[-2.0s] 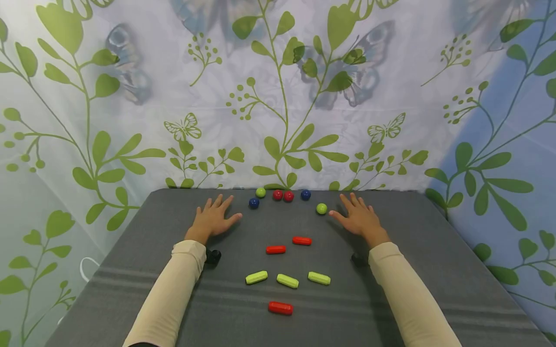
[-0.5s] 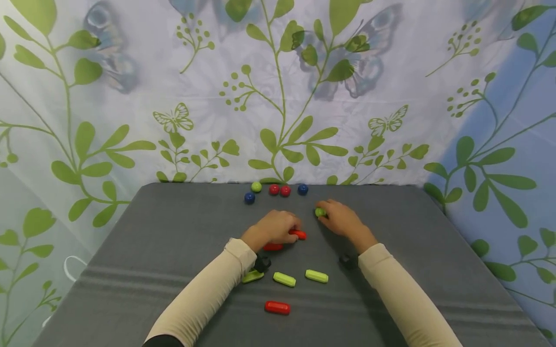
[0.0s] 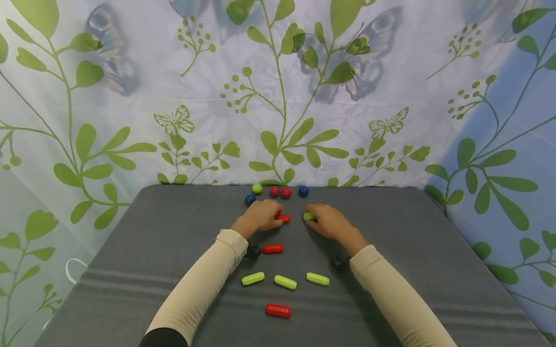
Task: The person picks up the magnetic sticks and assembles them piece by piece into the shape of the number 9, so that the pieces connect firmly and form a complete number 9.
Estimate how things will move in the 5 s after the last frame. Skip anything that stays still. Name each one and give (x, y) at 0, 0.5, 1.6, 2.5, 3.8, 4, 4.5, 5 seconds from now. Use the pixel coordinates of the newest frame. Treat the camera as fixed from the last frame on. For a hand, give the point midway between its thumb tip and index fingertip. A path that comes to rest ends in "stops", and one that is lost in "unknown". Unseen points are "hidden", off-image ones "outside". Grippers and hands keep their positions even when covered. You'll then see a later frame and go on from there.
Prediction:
blue magnetic ball: (250, 200) (250, 200) hidden (255, 204) (269, 212) stops
left hand: (285, 221) (290, 219) (273, 208) (262, 206) (279, 216) (279, 216) (276, 210) (283, 249)
right hand: (310, 218) (302, 219) (298, 218) (294, 219) (291, 217) (291, 217) (286, 214) (282, 217)

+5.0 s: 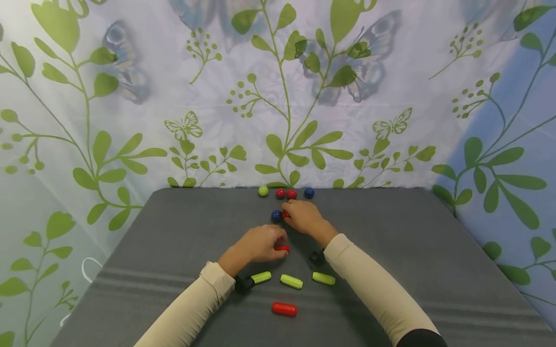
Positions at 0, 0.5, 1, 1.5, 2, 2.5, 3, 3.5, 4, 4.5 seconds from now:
red magnetic stick: (281, 249) (279, 242) (271, 231) (274, 229) stops
left hand: (289, 250) (285, 244) (277, 228) (280, 226) (280, 225) (280, 225) (280, 225) (278, 222) (263, 200) (271, 190)

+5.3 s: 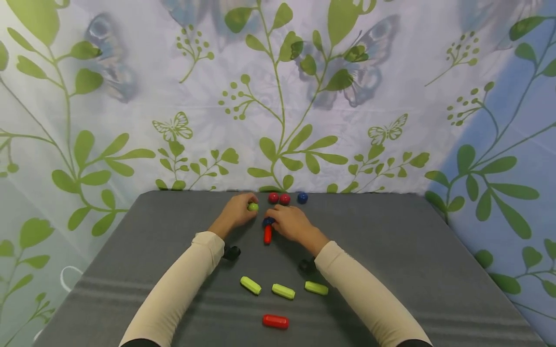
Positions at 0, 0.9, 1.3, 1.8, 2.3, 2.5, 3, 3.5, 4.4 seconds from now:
lime green magnetic ball: (253, 207) (263, 245) (269, 246) stops
lime green magnetic stick: (283, 291) (283, 291) (283, 291) (283, 291) (283, 291) (283, 291) (283, 291) (282, 291) (287, 276)
left hand: (260, 208) (270, 248) (275, 249) stops
right hand: (272, 223) (273, 222) (273, 222) (273, 222) (273, 221) (273, 221) (280, 228) (284, 287) (291, 283)

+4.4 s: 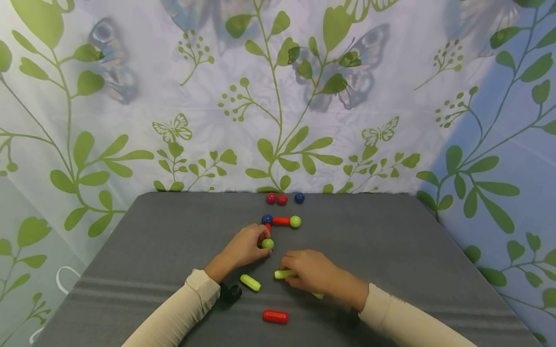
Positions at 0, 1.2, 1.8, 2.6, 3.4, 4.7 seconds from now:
lime green magnetic stick: (285, 274) (283, 245) stops
left hand: (274, 247) (274, 248) (274, 248) (273, 247) (274, 248) (278, 221)
right hand: (289, 279) (286, 249) (286, 250) (286, 250) (288, 251) (313, 284)

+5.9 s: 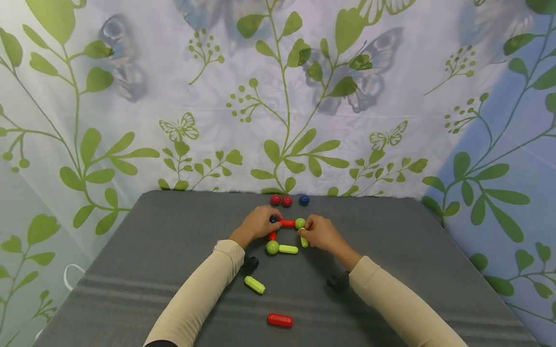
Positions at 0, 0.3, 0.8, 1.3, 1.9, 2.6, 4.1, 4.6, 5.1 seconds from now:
blue magnetic ball: (304, 200) (304, 200) (304, 200) (304, 200) (303, 200) (313, 209) (305, 249) stops
lime green magnetic stick: (255, 284) (255, 284) (255, 284) (255, 284) (256, 289) (250, 296) stops
left hand: (285, 223) (286, 224) (285, 224) (284, 222) (292, 249) (290, 253) (292, 251) stops
right hand: (306, 234) (305, 234) (305, 233) (306, 229) (307, 201) (314, 212) (305, 253) (304, 248) (302, 231)

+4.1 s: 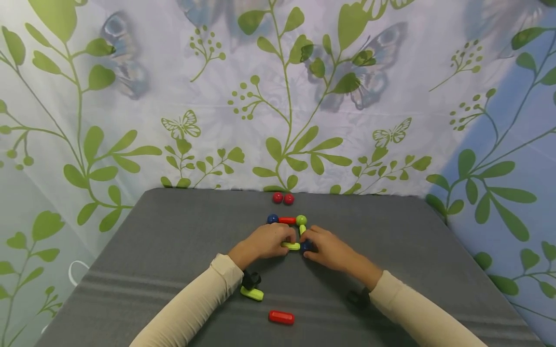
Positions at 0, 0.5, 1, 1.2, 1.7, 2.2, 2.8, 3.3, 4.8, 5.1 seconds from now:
right hand: (306, 251) (306, 246) (304, 228) (303, 231) (303, 233) (301, 230) (300, 230) (300, 230) (300, 230) (289, 278)

